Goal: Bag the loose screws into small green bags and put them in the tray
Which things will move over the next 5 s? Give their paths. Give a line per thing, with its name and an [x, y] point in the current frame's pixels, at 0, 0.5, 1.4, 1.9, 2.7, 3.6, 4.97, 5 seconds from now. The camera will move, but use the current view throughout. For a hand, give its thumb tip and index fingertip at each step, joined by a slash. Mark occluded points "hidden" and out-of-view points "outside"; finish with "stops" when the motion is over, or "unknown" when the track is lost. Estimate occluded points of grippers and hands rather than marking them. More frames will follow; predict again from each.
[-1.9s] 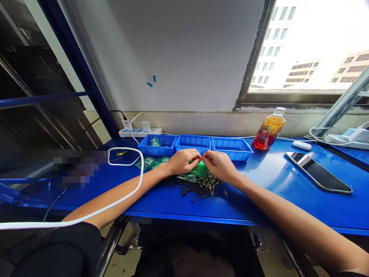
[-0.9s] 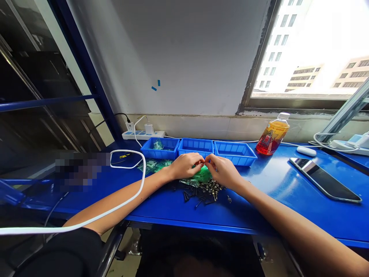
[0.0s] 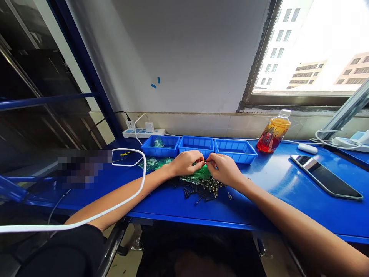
right hand: [208, 163]/[207, 166] [208, 162]/[208, 168] [208, 161]/[205, 161] [208, 162]/[206, 165] [206, 162]/[206, 166] [207, 162]/[204, 159] [209, 159]/[207, 162] [209, 159]/[207, 162]

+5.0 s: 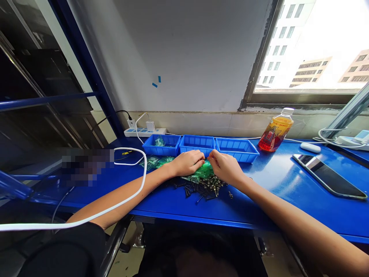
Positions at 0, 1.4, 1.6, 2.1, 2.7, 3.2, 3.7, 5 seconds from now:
left hand: [203, 162]/[202, 164] [202, 162]/[201, 164] [202, 162]/[202, 164] [202, 162]/[202, 164] [202, 162]/[202, 164] [202, 162]/[202, 163] [203, 162]/[202, 164] [193, 160]/[202, 162]
right hand: [210, 158]/[208, 161] [217, 149]/[215, 151] [218, 148]/[216, 150] [219, 148]/[216, 149] [217, 150]/[215, 150] [217, 158]/[214, 159] [218, 148]/[215, 149] [207, 150]/[208, 148]

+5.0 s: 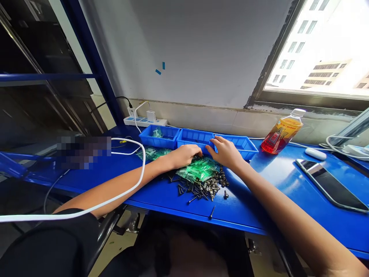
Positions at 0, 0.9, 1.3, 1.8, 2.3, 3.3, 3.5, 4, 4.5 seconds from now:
left hand: [192, 155]/[201, 158] [215, 205]/[212, 211] [190, 135]/[196, 134] [175, 189]/[174, 192] [170, 203]/[165, 209] [173, 204]/[175, 206] [175, 207]/[176, 206] [174, 207]/[174, 207] [190, 169]/[191, 168]
right hand: [207, 146]/[208, 144] [207, 146]/[209, 144] [207, 146]/[208, 146] [205, 208]/[204, 212] [201, 214]/[203, 218] [199, 220]/[197, 225] [198, 223]/[196, 226] [194, 221]/[194, 226] [203, 160]/[200, 163]

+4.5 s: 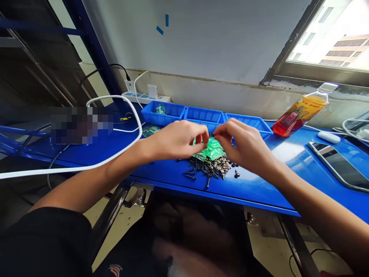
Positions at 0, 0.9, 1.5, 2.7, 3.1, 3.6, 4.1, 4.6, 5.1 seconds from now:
small dark screw: [210, 135] [209, 126] [209, 127] [209, 131] [209, 130] hidden hidden hidden hidden
left hand: [202, 148]/[202, 148] [206, 129]/[206, 130] [206, 128]/[205, 131] [208, 133]/[208, 133] [206, 129]/[207, 130] [204, 131]/[207, 130] [208, 134]/[207, 136] [197, 138]/[207, 138] [200, 139]/[205, 143]
right hand: [218, 138]/[213, 141] [212, 128]/[210, 129] [214, 129]/[209, 129] [213, 129]/[215, 135] [213, 129]/[212, 130] [222, 122]/[223, 129] [227, 120]/[224, 122] [217, 126]/[213, 128] [208, 138]/[207, 143]

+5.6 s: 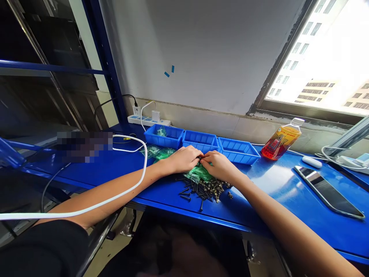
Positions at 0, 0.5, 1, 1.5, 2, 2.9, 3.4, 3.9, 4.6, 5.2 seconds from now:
left hand: [198, 160]/[203, 160] [199, 161]/[203, 160] [193, 157]/[199, 161] [196, 151]/[201, 153] [199, 151]/[205, 151] stops
right hand: [201, 161]/[200, 169] [200, 161]/[200, 168] [196, 164]/[197, 170] [200, 161]/[200, 156] [202, 155]/[201, 159] [202, 156]/[201, 161] [202, 156]/[200, 161] [200, 157]/[200, 162] [202, 158]/[200, 158] [202, 158]/[201, 157]

